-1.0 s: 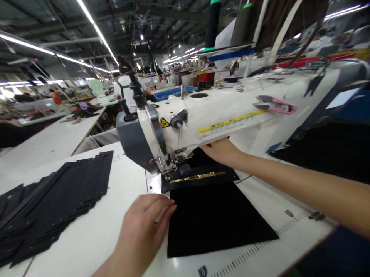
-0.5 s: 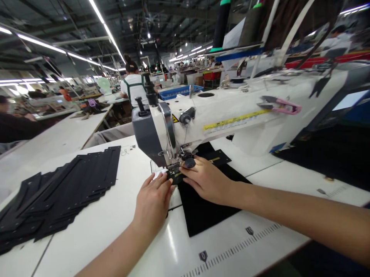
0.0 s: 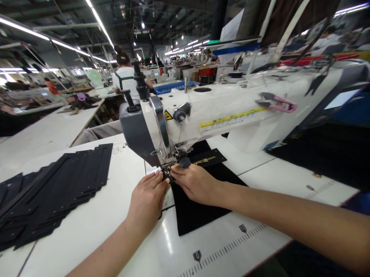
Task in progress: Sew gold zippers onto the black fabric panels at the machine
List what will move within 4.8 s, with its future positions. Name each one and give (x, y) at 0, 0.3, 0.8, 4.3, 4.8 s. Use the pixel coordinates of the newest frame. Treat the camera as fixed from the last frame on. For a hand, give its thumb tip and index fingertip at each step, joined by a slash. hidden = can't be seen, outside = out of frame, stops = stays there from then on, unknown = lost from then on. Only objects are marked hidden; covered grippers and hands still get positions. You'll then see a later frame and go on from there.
black fabric panel with gold zipper: hidden hidden hidden outside (249, 266)
right hand: (179, 181)/(169, 178) (178, 179)/(169, 180) (176, 177)/(167, 176) outside outside

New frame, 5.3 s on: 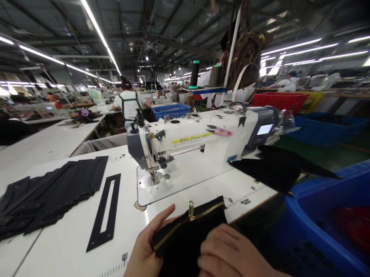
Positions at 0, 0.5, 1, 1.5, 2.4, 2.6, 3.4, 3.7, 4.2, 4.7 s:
black fabric panel with gold zipper: (190, 240) (186, 268) (190, 267) (214, 256) (190, 203) (190, 208) (188, 201) (187, 203) stops
black slotted zipper trim strip: (106, 209) (106, 209) (106, 209) (106, 209) (106, 209) (106, 209) (106, 209) (106, 209) (111, 227) (119, 252)
left hand: (176, 236)/(174, 207) (176, 254)/(179, 221) (179, 242)/(187, 227) (185, 223)/(185, 190) (159, 206)/(163, 198) (177, 232)/(164, 195) (174, 234)/(164, 187) (171, 230)/(169, 214) outside/(120, 226) outside/(118, 246)

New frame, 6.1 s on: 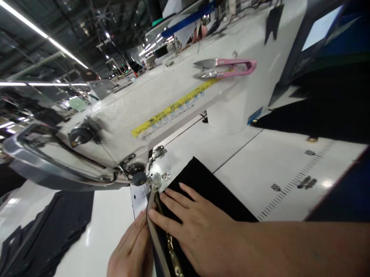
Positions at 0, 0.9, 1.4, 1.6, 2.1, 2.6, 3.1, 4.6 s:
black fabric panel with gold zipper: (205, 208) (202, 221) (190, 201) (187, 195) (189, 198) (196, 206) (194, 202) (181, 187)
black slotted zipper trim strip: (159, 242) (174, 244) (174, 225) (171, 218) (174, 223) (178, 228) (176, 223) (160, 202)
left hand: (148, 242)/(154, 215) (146, 241)/(159, 219) (146, 214)/(156, 201) (147, 214)/(156, 199) (148, 213)/(158, 199) (149, 213)/(157, 199) (150, 207)/(157, 198) (147, 208)/(152, 199)
right hand: (172, 249)/(150, 213) (171, 245)/(148, 225) (169, 215)/(145, 203) (169, 214)/(147, 203) (168, 211)/(148, 201) (168, 210)/(150, 202) (168, 205)/(149, 197) (161, 245)/(154, 243)

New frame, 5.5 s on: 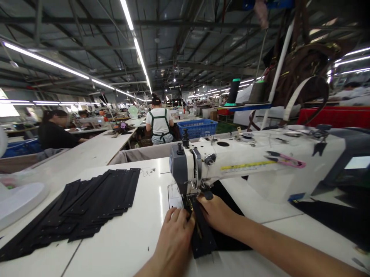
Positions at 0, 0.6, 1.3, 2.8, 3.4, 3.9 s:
black fabric panel with gold zipper: (223, 214) (223, 215) (226, 212) (219, 197) (219, 194) (219, 193)
black slotted zipper trim strip: (198, 223) (200, 222) (199, 215) (196, 202) stops
left hand: (190, 230)/(197, 215) (191, 228)/(200, 217) (198, 232)/(202, 231) (192, 214)/(196, 214) (191, 211)/(193, 212) (190, 209)/(191, 212)

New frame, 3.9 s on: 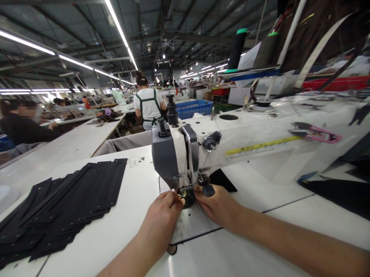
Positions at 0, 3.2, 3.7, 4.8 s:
black fabric panel with gold zipper: (219, 182) (235, 239) (227, 233) (227, 231)
black slotted zipper trim strip: (188, 195) (220, 199) (221, 189) (218, 186)
left hand: (183, 206)/(185, 208) (192, 224)/(194, 219) (178, 201)/(181, 206) (180, 207)/(186, 207)
right hand: (198, 198)/(191, 202) (214, 172)/(216, 173) (191, 213)/(189, 205) (194, 207)/(189, 199)

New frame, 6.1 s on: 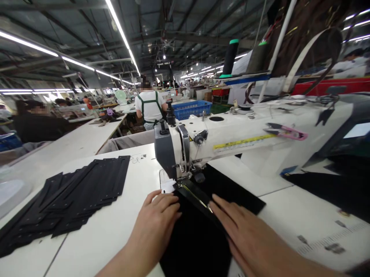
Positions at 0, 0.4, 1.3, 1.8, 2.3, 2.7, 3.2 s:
black fabric panel with gold zipper: (207, 219) (209, 241) (227, 222) (227, 223) (227, 225) (229, 228) (226, 224)
black slotted zipper trim strip: (205, 206) (227, 224) (193, 231) (197, 233) (197, 234) (198, 233) (199, 236)
left hand: (178, 209)/(184, 207) (182, 210)/(189, 205) (180, 216)/(183, 226) (181, 208)/(185, 208) (181, 207)/(185, 209) (179, 204)/(183, 203) (181, 204)/(188, 200)
right hand: (228, 228)/(208, 203) (209, 205)/(223, 224) unknown

